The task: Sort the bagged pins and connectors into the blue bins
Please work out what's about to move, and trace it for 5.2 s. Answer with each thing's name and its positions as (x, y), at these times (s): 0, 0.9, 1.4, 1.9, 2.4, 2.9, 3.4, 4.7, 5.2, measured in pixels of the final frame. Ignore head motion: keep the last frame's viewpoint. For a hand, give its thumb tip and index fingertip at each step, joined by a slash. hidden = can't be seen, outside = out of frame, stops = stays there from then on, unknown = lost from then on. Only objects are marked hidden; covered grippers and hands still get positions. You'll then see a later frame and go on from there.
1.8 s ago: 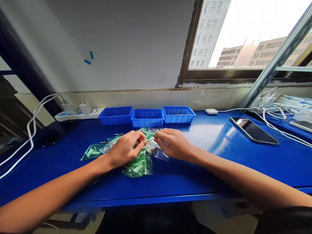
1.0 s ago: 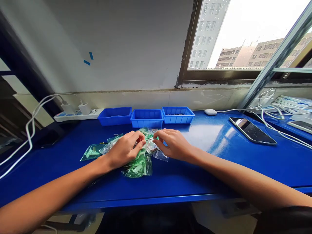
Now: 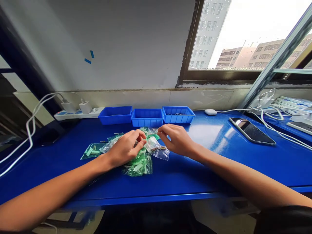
small clear bag of pins: (153, 142) (152, 140) (155, 139) (154, 138) (152, 141) (149, 140) (150, 140) (155, 135) (154, 135)
right hand: (159, 133)/(158, 137) (155, 144)/(150, 134) (162, 133)/(158, 133) (161, 135)/(159, 136) (160, 138)/(156, 140) (161, 145)/(156, 148) (160, 145)/(154, 147) (157, 133)/(157, 136) (157, 133)/(157, 136)

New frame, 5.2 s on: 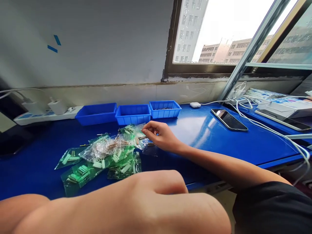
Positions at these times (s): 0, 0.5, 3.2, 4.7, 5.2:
small clear bag of pins: (141, 134) (141, 133) (129, 136) (126, 86) (126, 121)

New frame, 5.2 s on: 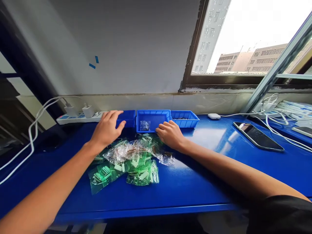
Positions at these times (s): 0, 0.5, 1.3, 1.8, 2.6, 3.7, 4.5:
blue plastic bin: (125, 120) (118, 120) (118, 122) (118, 122) (117, 122) (121, 118) (120, 121)
left hand: (125, 124)/(125, 116) (117, 133)/(122, 130) (121, 131)/(123, 128) (124, 131)/(125, 127) (125, 134)/(127, 129) (135, 125)/(132, 122) (125, 125)/(131, 120)
right hand: (159, 132)/(159, 135) (158, 132)/(157, 134) (159, 133)/(157, 131) (157, 133)/(160, 134) (157, 134)/(160, 133) (157, 133)/(159, 131) (153, 132)/(155, 130)

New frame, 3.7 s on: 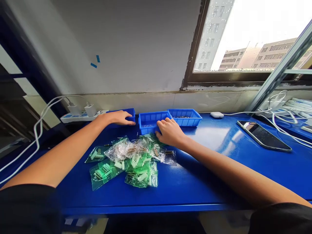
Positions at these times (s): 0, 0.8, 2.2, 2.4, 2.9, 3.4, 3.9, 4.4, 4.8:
small clear bag of pins: hidden hidden hidden (146, 139) (148, 138) (181, 117) hidden hidden hidden
small clear bag of pins: hidden hidden hidden hidden hidden (132, 145) (145, 142) (149, 134) (148, 135)
left hand: (136, 123)/(133, 121) (126, 124)/(131, 119) (137, 132)/(140, 134) (143, 137)/(146, 136) (142, 137)/(145, 138) (135, 149)/(133, 146) (140, 140)/(143, 143) (144, 141)/(145, 130) (145, 139)/(143, 133)
right hand: (157, 131)/(159, 130) (153, 131)/(155, 128) (151, 137)/(150, 132) (150, 138)/(151, 141) (153, 132)/(156, 138) (181, 116)/(183, 114) (145, 141)/(147, 145) (152, 132)/(155, 134) (153, 135)/(154, 135)

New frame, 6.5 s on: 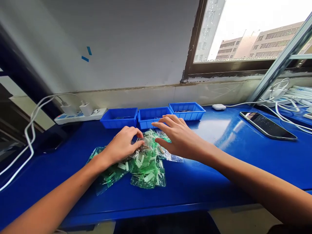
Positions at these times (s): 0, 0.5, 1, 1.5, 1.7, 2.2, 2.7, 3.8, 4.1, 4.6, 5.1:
small clear bag of pins: (144, 142) (151, 129) (147, 132) (161, 103) hidden hidden hidden hidden hidden hidden hidden
small clear bag of pins: hidden hidden hidden hidden (140, 144) (138, 146) (145, 139) (148, 137) (163, 113) hidden hidden
small clear bag of pins: hidden hidden hidden hidden hidden hidden hidden hidden (140, 146) (148, 132) (178, 90)
left hand: (145, 142)/(142, 141) (146, 132)/(145, 133) (146, 131)/(144, 122) (139, 148)/(137, 142) (138, 146)/(134, 145) (137, 148)/(132, 150) (144, 134)/(145, 133) (145, 137)/(144, 133) (142, 142)/(138, 141) (142, 133)/(143, 132) (144, 141)/(144, 135)
right hand: (157, 139)/(152, 127) (159, 131)/(157, 133) (159, 134)/(152, 129) (169, 111)/(164, 111) (162, 121)/(156, 117) (150, 143)/(148, 144) (149, 132)/(146, 148) (157, 133)/(155, 136) (172, 115)/(165, 113) (157, 120)/(154, 136) (183, 96)/(179, 98)

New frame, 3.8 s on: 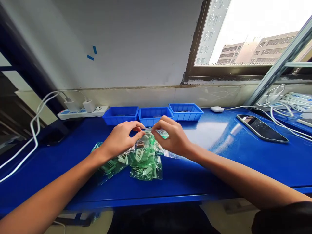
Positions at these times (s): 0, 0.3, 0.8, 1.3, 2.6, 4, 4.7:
small clear bag of pins: (148, 133) (163, 112) hidden hidden hidden hidden hidden
small clear bag of pins: hidden (140, 142) (149, 128) (178, 90) (155, 114) (155, 114) hidden
small clear bag of pins: hidden hidden hidden hidden (143, 140) (149, 132) (155, 117)
left hand: (145, 133)/(144, 130) (142, 139)/(138, 138) (143, 129)/(143, 129) (144, 137)/(144, 132) (141, 141)/(140, 142) (146, 133)/(144, 135) (134, 140)/(131, 139)
right hand: (156, 130)/(155, 133) (172, 114)/(165, 112) (157, 117)/(154, 133) (182, 96)/(178, 98) (149, 138)/(148, 137) (155, 127)/(155, 129) (156, 129)/(152, 128)

